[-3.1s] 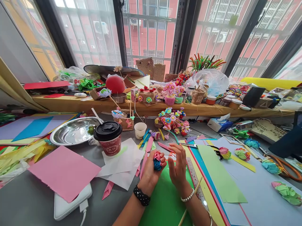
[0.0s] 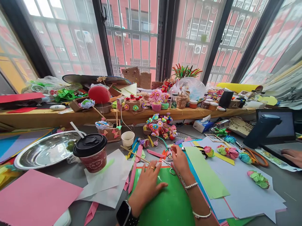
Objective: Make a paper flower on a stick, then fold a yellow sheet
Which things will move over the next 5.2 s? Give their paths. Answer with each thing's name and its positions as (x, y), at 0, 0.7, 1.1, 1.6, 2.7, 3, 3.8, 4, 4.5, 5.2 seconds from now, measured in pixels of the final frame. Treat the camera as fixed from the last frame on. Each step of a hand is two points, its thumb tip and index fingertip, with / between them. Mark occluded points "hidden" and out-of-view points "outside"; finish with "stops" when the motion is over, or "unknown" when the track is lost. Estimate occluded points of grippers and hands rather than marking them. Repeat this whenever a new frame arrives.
pale yellow paper sheet: (192, 190) (192, 190) (192, 190) (192, 190) (192, 190) (192, 190) (185, 178) (186, 176) (190, 171) (188, 169)
stack of colored paper sheets: (221, 178) (223, 175) (224, 180) (222, 178) (222, 178) (222, 178) (221, 177) (222, 175) (225, 173) (225, 173)
pink patterned ruler: (179, 175) (186, 187) (186, 186) hidden (171, 195) stops
left hand: (165, 180)/(162, 163) (175, 187)/(180, 172) unknown
right hand: (172, 151)/(172, 148) (185, 175)/(185, 167) (189, 210)/(186, 176) (190, 207)/(190, 177) (190, 196)/(189, 176) (191, 194)/(189, 176) (203, 191)/(201, 197) (204, 186)/(205, 195) (206, 178)/(204, 182) (206, 175)/(204, 180)

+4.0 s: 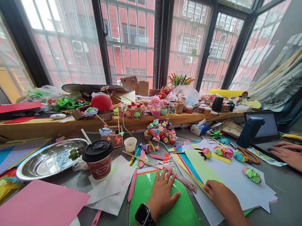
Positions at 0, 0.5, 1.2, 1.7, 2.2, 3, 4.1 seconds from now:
pale yellow paper sheet: (190, 174) (192, 167) (191, 166) (191, 167) (189, 174) (197, 189) (200, 195)
stack of colored paper sheets: (220, 173) (223, 170) (223, 170) (223, 171) (222, 174) (221, 176) (226, 180)
pink patterned ruler: (183, 180) (183, 180) (183, 180) (184, 175) (191, 182) hidden hidden
right hand: (206, 184)/(207, 194) (207, 175)/(205, 181) (207, 173)/(206, 179) (207, 178)/(207, 184) (204, 187)/(204, 196) (200, 181)/(196, 177) (197, 174)/(195, 176)

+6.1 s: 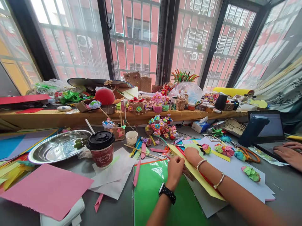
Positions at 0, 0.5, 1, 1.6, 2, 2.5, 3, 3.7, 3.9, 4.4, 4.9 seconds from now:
pale yellow paper sheet: (196, 173) (197, 192) (161, 195) (152, 200) (149, 198) (147, 191) (146, 186) (172, 195) (182, 200) (197, 204) (208, 198)
stack of colored paper sheets: hidden hidden (223, 174) (223, 176) (224, 175) (222, 173) (223, 172) (224, 167) (224, 161) stops
left hand: (182, 160)/(182, 165) (175, 167)/(173, 173) (134, 192)/(129, 206) (128, 194)/(127, 203) (124, 192)/(124, 198) (122, 186)/(122, 190) (123, 182)/(121, 184) (153, 189)/(148, 196) (161, 191)/(156, 199) (195, 185)/(185, 167) (211, 174)/(197, 159)

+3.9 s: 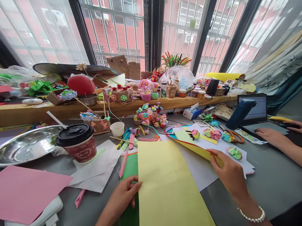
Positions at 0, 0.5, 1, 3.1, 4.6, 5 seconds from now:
pale yellow paper sheet: (169, 185) (183, 187) (194, 179) (192, 166) (188, 176) (188, 176)
left hand: (146, 181)/(143, 188) (182, 170)/(173, 155) (198, 158)/(186, 145) (189, 146)/(189, 145) (196, 165)/(194, 152) (196, 163)/(193, 151)
right hand: (214, 155)/(208, 150) (214, 154)/(209, 148) (217, 157)/(208, 149) (215, 158)/(210, 152) (206, 160)/(201, 159) (200, 175)/(196, 154)

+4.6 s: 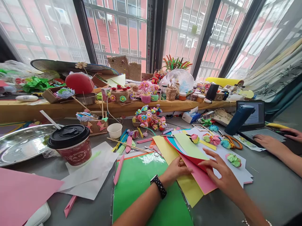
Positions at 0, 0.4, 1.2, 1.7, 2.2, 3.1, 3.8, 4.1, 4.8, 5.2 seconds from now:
bright yellow paper sheet: hidden hidden (202, 179) (196, 187) (196, 183) (198, 182) (197, 178) (196, 177) (186, 190) (150, 201)
left hand: (195, 171)/(193, 157) (195, 170)/(192, 157) (197, 172)/(193, 158) (194, 166)/(191, 162) (193, 164)/(187, 162) (189, 163)/(190, 167) (187, 158)/(184, 160) (183, 160)/(181, 161) (168, 163)/(167, 167) (146, 145)/(145, 151)
right hand: (206, 167)/(200, 165) (199, 183)/(196, 160) (202, 175)/(197, 164) (201, 177)/(199, 169) (202, 180)/(195, 167) (204, 177)/(197, 167) (205, 174)/(197, 163) (205, 173)/(197, 162) (203, 174)/(196, 166) (199, 184)/(192, 172)

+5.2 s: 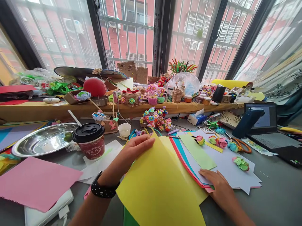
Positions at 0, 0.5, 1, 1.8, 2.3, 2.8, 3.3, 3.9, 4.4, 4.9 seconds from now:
bright yellow paper sheet: (159, 188) (157, 180) (161, 180) (162, 183) (162, 173) (155, 160) (171, 174) (165, 184) (160, 202) (160, 207)
left hand: (156, 141)/(154, 147) (148, 148)/(148, 157) (141, 159)/(131, 160) (147, 162)/(141, 161) (152, 146)/(150, 150) (148, 145)/(151, 147) (150, 158)/(144, 163) (151, 164)/(146, 165) (151, 156)/(147, 166) (153, 164)/(147, 166)
right hand: (204, 184)/(197, 172) (198, 175)/(180, 172) (193, 172)/(192, 175) (197, 167)/(193, 165) (194, 145)/(189, 147) (174, 141)/(185, 157) (192, 144)/(193, 145) (178, 162)/(172, 151) (160, 195)/(158, 165) (155, 191)/(157, 166)

